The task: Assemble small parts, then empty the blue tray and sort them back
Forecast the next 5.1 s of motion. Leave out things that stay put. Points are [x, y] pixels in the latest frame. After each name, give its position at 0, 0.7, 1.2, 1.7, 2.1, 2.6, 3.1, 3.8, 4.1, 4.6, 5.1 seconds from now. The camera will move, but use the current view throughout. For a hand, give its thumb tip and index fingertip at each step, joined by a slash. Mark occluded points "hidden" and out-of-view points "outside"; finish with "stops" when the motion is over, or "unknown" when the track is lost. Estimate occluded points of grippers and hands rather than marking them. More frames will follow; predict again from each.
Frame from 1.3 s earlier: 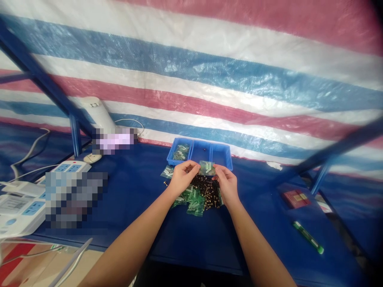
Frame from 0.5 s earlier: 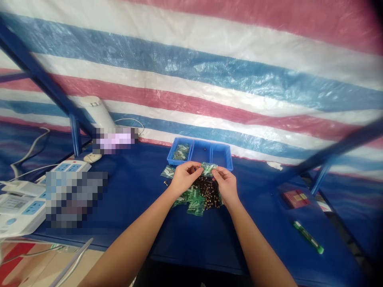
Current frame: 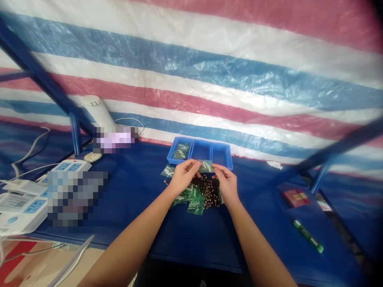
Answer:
small clear green zip bag: [206, 167] [182, 147] [182, 151] stops
small black and brass part: hidden hidden hidden [199, 176] [206, 171] stops
left hand: [201, 165]/[202, 167] [178, 151]/[177, 148] [183, 157]/[185, 155] [196, 166]/[198, 163] [205, 174]/[206, 173] stops
right hand: [216, 168]/[213, 166] [212, 171]/[209, 169] [198, 186]/[196, 179] [203, 178]/[200, 177] [207, 175]/[205, 172] [208, 175]/[206, 172] stops

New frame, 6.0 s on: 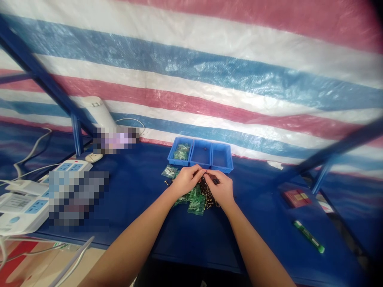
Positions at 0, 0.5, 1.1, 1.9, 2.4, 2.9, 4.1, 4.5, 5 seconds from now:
small clear green zip bag: hidden hidden [223, 195] [223, 195] [221, 186] [222, 188] hidden hidden hidden
left hand: [205, 171]/[203, 177] [204, 170]/[203, 177] [199, 166]/[198, 172] [200, 167]/[199, 173] [201, 168]/[199, 174] [201, 168]/[199, 175] [207, 178]/[208, 178] [205, 174]/[204, 178] [204, 173]/[205, 176]
right hand: [208, 175]/[205, 172] [209, 174]/[207, 170] [218, 167]/[220, 160] [233, 198]/[233, 184] [225, 189]/[224, 181] [230, 197]/[229, 188] [211, 172]/[213, 172] [209, 175]/[208, 170] [209, 175]/[208, 170]

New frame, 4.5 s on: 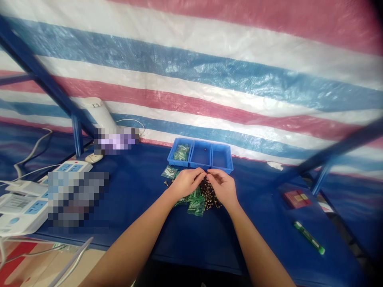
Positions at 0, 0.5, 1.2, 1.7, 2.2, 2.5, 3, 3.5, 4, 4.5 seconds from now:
small black and brass part: [206, 174] [206, 173] [207, 172] [206, 172] [207, 173] [208, 172] [209, 172] [214, 172] [221, 158] hidden
left hand: [205, 175]/[204, 179] [204, 174]/[205, 176] [204, 174]/[205, 175] [204, 174]/[205, 175] [204, 173]/[205, 174] [206, 175]/[207, 173] [205, 176]/[211, 170] [205, 175]/[208, 171] stops
right hand: [209, 175]/[208, 171] [209, 175]/[208, 171] [209, 175]/[208, 171] [210, 175]/[208, 170] [209, 175]/[208, 171] [210, 174]/[209, 172] [209, 174]/[208, 173] [216, 170]/[215, 170] [222, 169]/[220, 166] [212, 178]/[207, 175]

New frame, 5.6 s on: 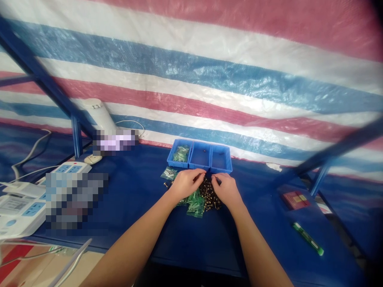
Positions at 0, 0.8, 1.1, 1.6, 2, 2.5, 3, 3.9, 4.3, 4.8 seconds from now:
right hand: [214, 177]/[210, 178] [211, 175]/[207, 171] [212, 175]/[209, 170] [211, 175]/[209, 171] [211, 176]/[208, 172] [210, 176]/[208, 172] [210, 176]/[209, 172] [211, 176]/[209, 170] [211, 176]/[209, 173] [210, 177]/[207, 174]

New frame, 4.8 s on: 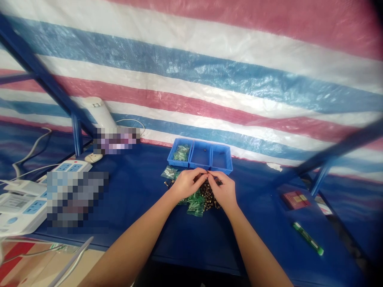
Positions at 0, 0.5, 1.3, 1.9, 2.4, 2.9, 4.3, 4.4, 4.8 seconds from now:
left hand: [206, 176]/[208, 176] [205, 176]/[208, 173] [203, 173]/[207, 171] [205, 182]/[207, 178] [206, 181]/[207, 178] [205, 181]/[206, 178] [207, 177]/[205, 176] [207, 176]/[205, 176] [204, 172]/[198, 172]
right hand: [210, 176]/[207, 173] [211, 174]/[208, 172] [223, 167]/[223, 167] [184, 222]/[197, 233] unknown

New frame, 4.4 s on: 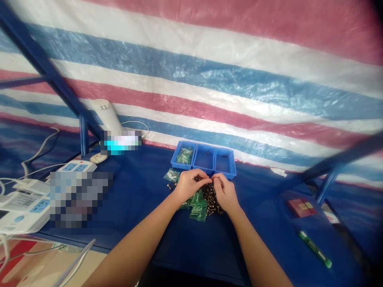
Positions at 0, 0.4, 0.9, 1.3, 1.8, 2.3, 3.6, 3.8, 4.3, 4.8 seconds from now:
right hand: [217, 181]/[211, 184] [211, 180]/[208, 178] [214, 178]/[211, 175] stops

